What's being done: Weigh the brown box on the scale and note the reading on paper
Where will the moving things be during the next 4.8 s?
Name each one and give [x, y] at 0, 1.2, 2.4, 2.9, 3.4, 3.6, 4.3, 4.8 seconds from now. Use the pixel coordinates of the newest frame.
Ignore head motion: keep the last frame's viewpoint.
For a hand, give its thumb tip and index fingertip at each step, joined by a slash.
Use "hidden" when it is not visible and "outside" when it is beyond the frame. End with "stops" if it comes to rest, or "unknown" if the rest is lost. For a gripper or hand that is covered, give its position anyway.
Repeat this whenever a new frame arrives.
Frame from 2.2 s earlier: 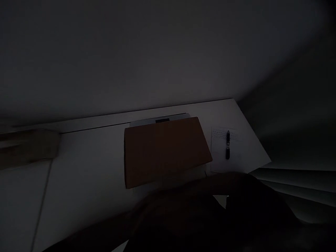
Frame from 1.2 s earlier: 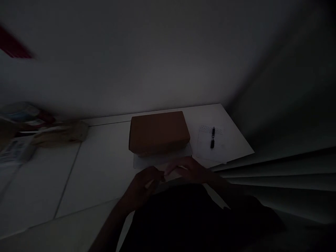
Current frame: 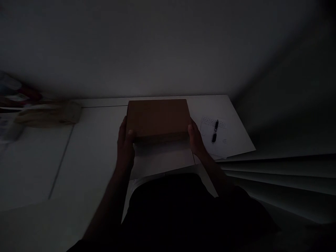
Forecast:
brown cardboard box: [159, 121] [135, 121] [26, 165] [33, 165] [26, 168] [25, 168] [123, 147] [123, 147]
left hand: [132, 130]/[126, 116] [106, 134]/[95, 117] [2, 191]/outside unknown
right hand: [189, 125]/[185, 115] [174, 122]/[171, 109] [89, 142]/[95, 127] [94, 142]/[100, 129] [92, 145]/[98, 130] [94, 145]/[101, 131] [167, 132]/[170, 140] [217, 127]/[214, 123]

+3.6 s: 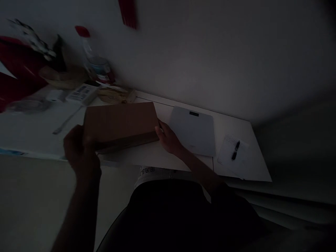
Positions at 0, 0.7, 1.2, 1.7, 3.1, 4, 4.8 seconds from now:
black pen: [236, 150] [236, 150] [236, 150] [231, 151] [260, 151] [255, 150] [251, 152]
left hand: [96, 139]/[78, 127] [208, 164]/[210, 165] [227, 178]/[229, 176] [226, 176]/[230, 175] stops
right hand: [155, 126]/[155, 118] [204, 136]/[201, 143] [239, 147]/[236, 142] [235, 149]/[232, 146] [248, 142]/[244, 147] [244, 143]/[242, 148] [245, 143]/[244, 143]

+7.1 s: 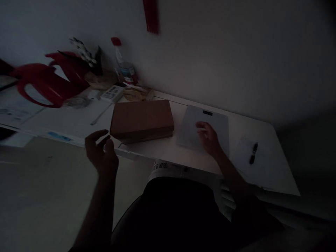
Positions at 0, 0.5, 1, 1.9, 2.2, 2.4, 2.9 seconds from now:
brown cardboard box: [142, 120] [142, 121] [141, 120] [173, 113] [196, 115] [207, 117] [217, 123]
left hand: [113, 142]/[105, 131] [114, 129]/[113, 120] [114, 130]/[115, 121] unknown
right hand: [198, 129]/[196, 125] [168, 122]/[167, 114] [168, 123]/[167, 115] [204, 121]/[199, 111] [228, 126]/[222, 115] [237, 131]/[230, 121] [246, 139]/[238, 130]

